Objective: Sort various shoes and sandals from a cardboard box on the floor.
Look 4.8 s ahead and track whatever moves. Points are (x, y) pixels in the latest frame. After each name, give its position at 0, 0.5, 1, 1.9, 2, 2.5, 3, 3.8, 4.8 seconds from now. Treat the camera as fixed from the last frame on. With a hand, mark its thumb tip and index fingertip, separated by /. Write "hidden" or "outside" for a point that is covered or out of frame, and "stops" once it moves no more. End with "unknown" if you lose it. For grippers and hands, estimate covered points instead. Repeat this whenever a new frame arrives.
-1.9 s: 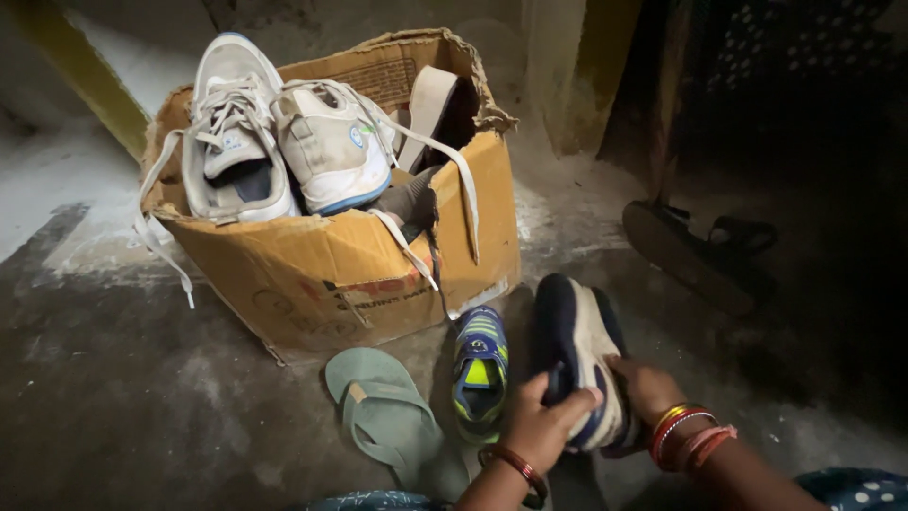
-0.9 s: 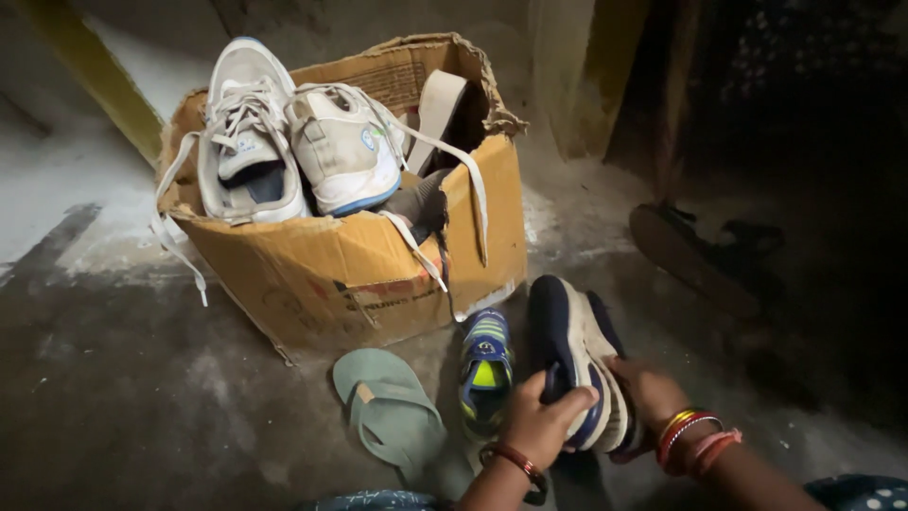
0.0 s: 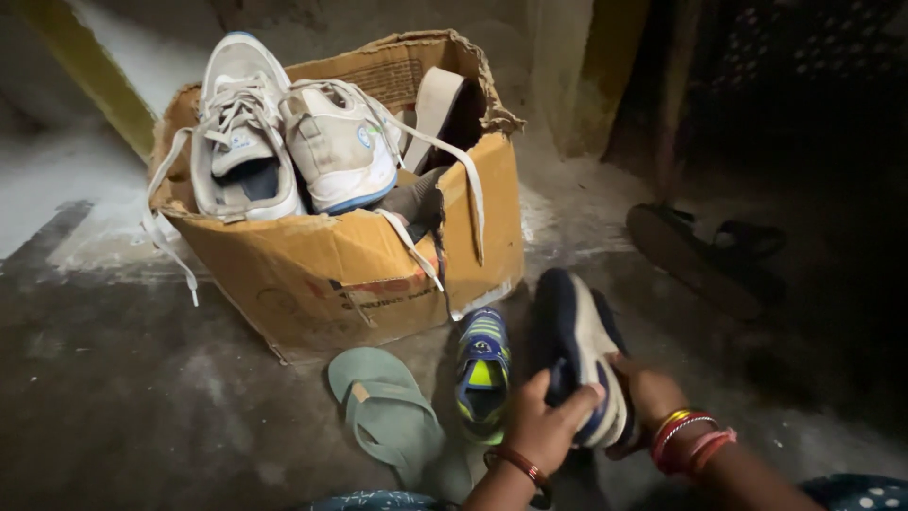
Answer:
navy sneaker with white sole: (573, 351) (554, 354) (563, 352) (544, 355) (545, 357) (544, 360) (545, 363) (538, 351) (550, 232)
navy sneaker with white sole: (616, 365) (603, 378) (609, 371) (600, 352) (604, 354) (610, 360) (611, 360) (609, 344) (646, 210)
left hand: (598, 389)/(591, 386) (586, 378)/(578, 377) (590, 385)/(582, 384) (594, 413)/(558, 371) (590, 426)/(564, 378) (563, 435)/(579, 410) (569, 428)/(576, 415) (567, 394)/(558, 364) (567, 262)/(520, 235)
right hand: (619, 353)/(612, 377) (611, 359)/(605, 380) (614, 353)/(604, 368) (599, 381)/(621, 342) (602, 392)/(604, 340) (597, 423)/(584, 374) (603, 435)/(568, 369) (585, 400)/(589, 378) (589, 275)/(603, 254)

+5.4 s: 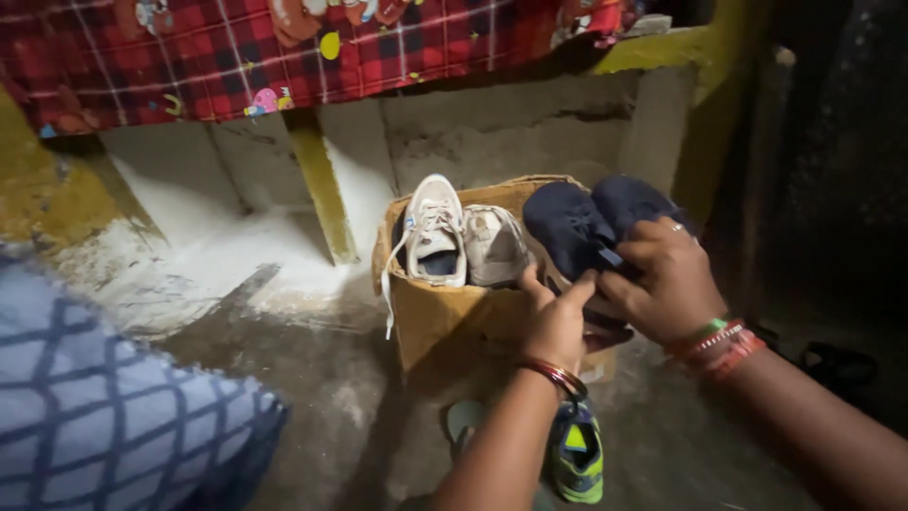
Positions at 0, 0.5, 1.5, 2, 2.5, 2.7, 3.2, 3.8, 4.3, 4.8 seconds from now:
navy sneaker with white sole: (573, 244) (485, 206) (528, 216) (530, 216) (521, 218) stops
navy sneaker with white sole: (641, 227) (538, 243) (557, 275) (561, 272) (547, 267) stops
blue and neon green child's shoe: (576, 447) (576, 447) (576, 447) (576, 447) (576, 447) (576, 447) (570, 432) (686, 419) (709, 407) (713, 407)
left hand: (592, 275)/(550, 256) (498, 245)/(455, 212) (513, 287)/(509, 215) (528, 294)/(516, 227) (569, 304)/(566, 276) (584, 347)/(583, 310) (610, 443)/(576, 429) (690, 442)/(679, 433) (719, 436)/(699, 418) (727, 438)/(712, 427)
right hand: (608, 280)/(623, 264) (505, 211)/(513, 198) (538, 229)/(570, 208) (562, 245)/(588, 207) (570, 308)/(564, 258) (587, 348)/(580, 299) (639, 466)/(632, 397) (736, 464)/(734, 403) (800, 415)/(842, 403) (802, 439)/(869, 413)

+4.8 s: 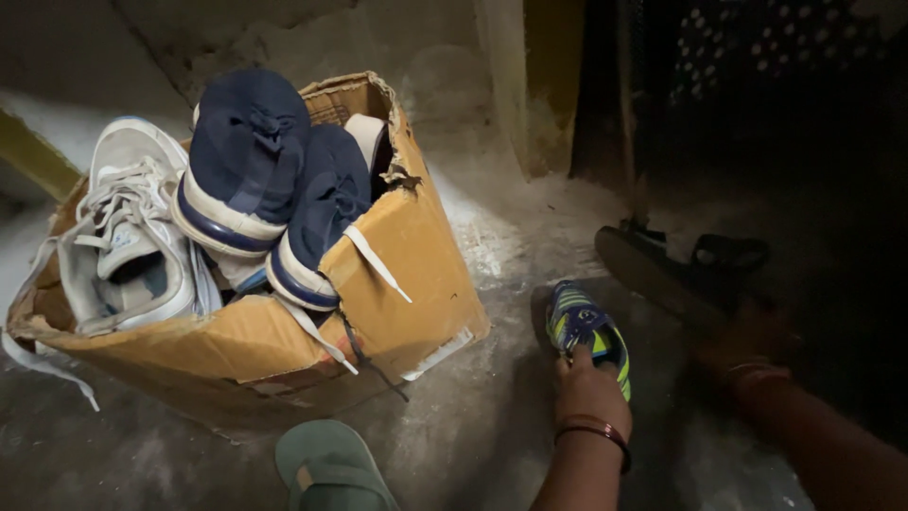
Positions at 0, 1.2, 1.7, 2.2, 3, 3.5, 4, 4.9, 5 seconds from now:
blue and neon green child's shoe: (587, 338) (498, 439) (490, 429) (486, 418) (488, 410) (480, 404) (489, 408) (488, 404) (489, 397)
black strapped sandal: (684, 278) (555, 403) (537, 405) (562, 386) (553, 389) (557, 385) (567, 389) (555, 405) (553, 409)
left hand: (606, 364)/(594, 350) (527, 490)/(522, 461) (531, 477)/(520, 451) (518, 471)/(513, 432) (539, 465)/(520, 445) (523, 450)/(502, 433) (517, 424)/(472, 410) (516, 402)/(503, 400) (502, 400)/(512, 405)
right hand: (688, 327)/(750, 284) (572, 484)/(593, 393) (576, 477)/(586, 379) (583, 452)/(607, 381) (561, 467)/(590, 418) (567, 451)/(599, 418) (604, 410)/(618, 412) (602, 369)/(576, 390) (608, 364)/(570, 387)

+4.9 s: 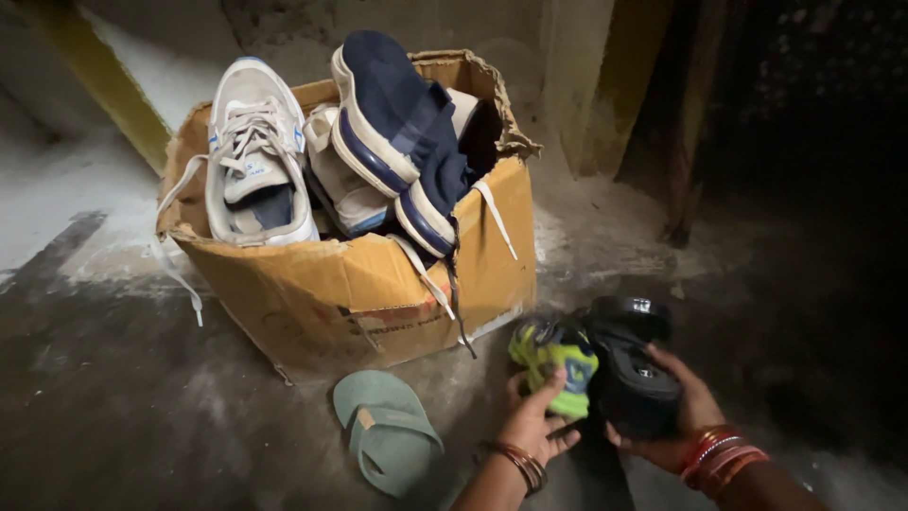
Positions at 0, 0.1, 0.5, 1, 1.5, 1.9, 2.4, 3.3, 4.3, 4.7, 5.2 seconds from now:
blue and neon green child's shoe: (553, 363) (548, 360) (535, 357) (543, 320) (538, 353) (540, 349) (546, 361) (531, 388) (525, 383) (534, 380) (540, 384)
black strapped sandal: (629, 365) (631, 366) (631, 367) (673, 343) (641, 368) (640, 366) (647, 375) (625, 390) (617, 392) (603, 388) (604, 400)
left hand: (563, 372)/(541, 373) (544, 372)/(546, 380) (530, 355)/(546, 366) (535, 333)/(515, 307) (534, 374)/(513, 341) (542, 377)/(518, 343) (551, 385)/(526, 351) (492, 385)/(531, 405) (510, 397)/(493, 387) (532, 406)/(507, 390) (550, 424)/(529, 392)
right hand: (653, 349)/(620, 368) (661, 344)/(617, 364) (655, 356)/(644, 378) (671, 358)/(697, 349) (642, 381)/(659, 369) (641, 381)/(651, 366) (643, 382)/(661, 374) (650, 377)/(634, 396) (639, 403)/(651, 401) (632, 415)/(631, 408) (623, 415)/(644, 380)

